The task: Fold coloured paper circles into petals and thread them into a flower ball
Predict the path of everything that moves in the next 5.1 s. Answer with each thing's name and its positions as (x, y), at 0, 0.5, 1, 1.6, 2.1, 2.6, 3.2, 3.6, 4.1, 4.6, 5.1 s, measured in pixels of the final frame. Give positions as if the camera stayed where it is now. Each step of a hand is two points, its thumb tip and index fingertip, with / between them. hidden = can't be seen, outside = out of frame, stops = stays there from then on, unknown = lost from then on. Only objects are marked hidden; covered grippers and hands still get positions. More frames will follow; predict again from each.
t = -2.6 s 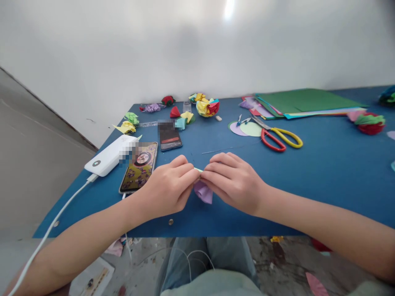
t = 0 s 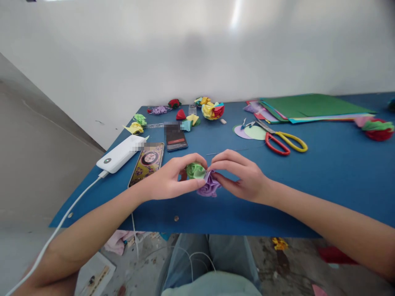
purple and green paper petal cluster: (203, 179) (201, 193) (206, 190) (207, 191) (207, 191) (210, 186) (209, 192) (209, 191) (211, 196) stops
left hand: (208, 182)/(209, 171) (206, 204)/(215, 173) (206, 184)/(209, 181) (204, 183)/(208, 187) (204, 180)/(206, 184) (204, 179)/(205, 183) (205, 180)/(207, 185) (203, 181)/(204, 186) (205, 182)/(202, 189) stops
right hand: (217, 176)/(209, 173) (208, 190)/(205, 184) (212, 181)/(212, 182) (213, 180)/(218, 188) (211, 182)/(214, 183) (214, 175)/(214, 176) (210, 186)/(211, 181) (214, 178)/(210, 179) (213, 183)/(210, 183) (214, 184)/(210, 186) (213, 186)/(212, 188)

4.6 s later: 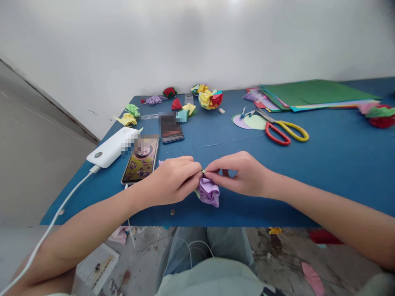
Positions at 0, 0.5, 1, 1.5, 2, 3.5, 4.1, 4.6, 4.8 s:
purple and green paper petal cluster: (207, 190) (206, 191) (204, 179) (201, 172) (201, 167) (196, 158) (195, 154) (197, 163) (199, 168)
left hand: (201, 176)/(196, 184) (202, 174)/(196, 184) (197, 173)/(194, 179) (198, 177)/(194, 178) (195, 170)/(195, 172) (207, 163)/(207, 151) (208, 167)/(203, 150) (210, 174)/(209, 158) (204, 158)/(203, 145)
right hand: (210, 176)/(207, 178) (209, 179)/(208, 181) (209, 171)/(207, 176) (207, 173)/(204, 174) (208, 169)/(203, 170) (211, 163)/(203, 161) stops

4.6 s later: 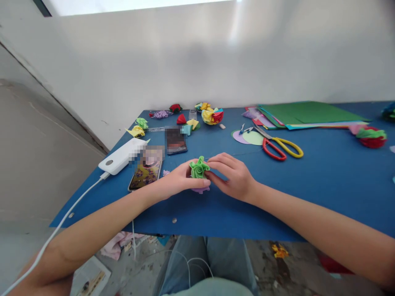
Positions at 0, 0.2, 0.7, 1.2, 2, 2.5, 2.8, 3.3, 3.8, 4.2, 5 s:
purple and green paper petal cluster: (199, 173) (201, 178) (199, 179) (202, 174) (201, 176) (199, 180) (199, 179) (201, 183) (209, 192) (207, 194) (209, 191)
light blue folded paper petal: (186, 130) (186, 130) (186, 130) (185, 130) (204, 137) (204, 184) (206, 183) (207, 188) (202, 190) (204, 190) (206, 187)
left hand: (211, 184)/(210, 169) (206, 169)/(205, 158) (198, 172)/(202, 170) (195, 164)/(197, 164) (195, 162)/(197, 165) (200, 168)/(201, 172) (199, 168)/(202, 172) (205, 172)/(206, 175) (202, 176)/(206, 178) (203, 175)/(202, 181) (202, 175)/(203, 177)
right hand: (210, 174)/(204, 169) (211, 175)/(205, 170) (206, 172)/(203, 172) (191, 131)/(196, 138) (203, 128)/(204, 128) (203, 172)/(200, 171) (204, 171)/(203, 163) (206, 175)/(209, 176) (206, 172)/(207, 178) (210, 176)/(209, 180) (211, 177)/(208, 177)

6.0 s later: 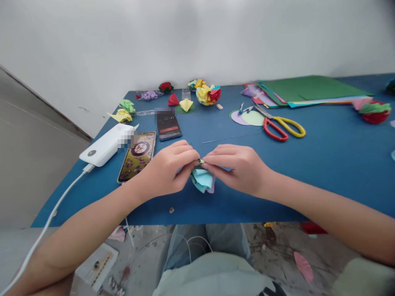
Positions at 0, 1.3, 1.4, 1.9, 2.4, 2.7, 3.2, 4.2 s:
purple and green paper petal cluster: (209, 181) (201, 174) (203, 177) (210, 186) (209, 180) (208, 177) (207, 171) (193, 161)
light blue folded paper petal: (202, 178) (203, 185) (205, 185) (205, 182) (205, 182) (205, 181) (205, 180) (211, 162)
left hand: (197, 164)/(198, 168) (197, 169)/(197, 174) (197, 170)/(195, 177) (200, 168)/(193, 173) (199, 169)/(195, 173) (199, 170)/(196, 170) (199, 169)/(193, 170) (206, 155)/(210, 149)
right hand: (207, 166)/(204, 170) (209, 171)/(206, 180) (208, 170)/(205, 180) (206, 167)/(203, 172) (207, 166)/(206, 170) (207, 165)/(204, 168) (203, 165)/(204, 171) (210, 151)/(202, 146)

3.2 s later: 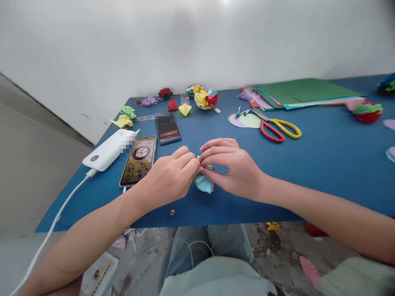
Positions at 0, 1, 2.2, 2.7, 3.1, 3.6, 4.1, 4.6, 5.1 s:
purple and green paper petal cluster: (206, 173) (192, 164) (187, 152) (187, 153) (187, 153) (192, 156) (196, 152) (197, 153) (197, 155)
light blue folded paper petal: (204, 182) (210, 164) (201, 148) (201, 150) (201, 150) (203, 143) (210, 142) stops
left hand: (198, 171)/(193, 173) (204, 157)/(208, 152) (191, 146)/(199, 140) (191, 150)/(198, 142) (191, 155)/(197, 143) (192, 150)/(201, 143) (196, 149)/(198, 136) (201, 153)/(199, 136) (199, 153)/(199, 135)
right hand: (201, 167)/(203, 173) (208, 153)/(200, 149) (207, 161)/(201, 137) (207, 159)/(201, 139) (207, 159)/(202, 139) (208, 156)/(209, 152) (211, 160)/(205, 152) (205, 161)/(205, 151) (209, 157)/(202, 150)

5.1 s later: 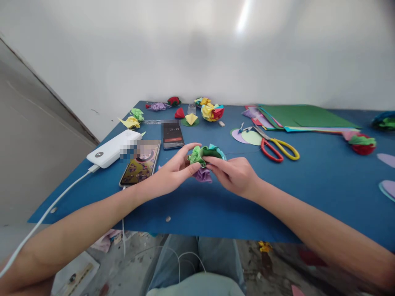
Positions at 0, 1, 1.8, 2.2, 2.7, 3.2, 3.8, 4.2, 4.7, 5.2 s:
purple and green paper petal cluster: (200, 164) (203, 176) (204, 175) (205, 183) (206, 192) (204, 186) (203, 191) (204, 192) (204, 200) (200, 196)
light blue folded paper petal: (215, 153) (207, 156) (203, 153) (201, 156) (201, 165) (199, 163) (200, 170) hidden hidden hidden
left hand: (202, 163)/(204, 146) (198, 172)/(200, 170) (198, 174)/(200, 173) (201, 178)/(202, 174) (201, 184)/(203, 181) (198, 175)/(195, 176) (200, 178)/(199, 174) (197, 181)/(196, 182) (198, 185)/(192, 189) (197, 177)/(192, 183)
right hand: (211, 168)/(205, 160) (205, 173)/(205, 169) (209, 171)/(206, 164) (208, 179)/(204, 172) (202, 171)/(212, 167) (208, 175)/(203, 174) (208, 182)/(204, 180) (210, 184)/(201, 180) (207, 186)/(201, 191) (210, 185)/(199, 181)

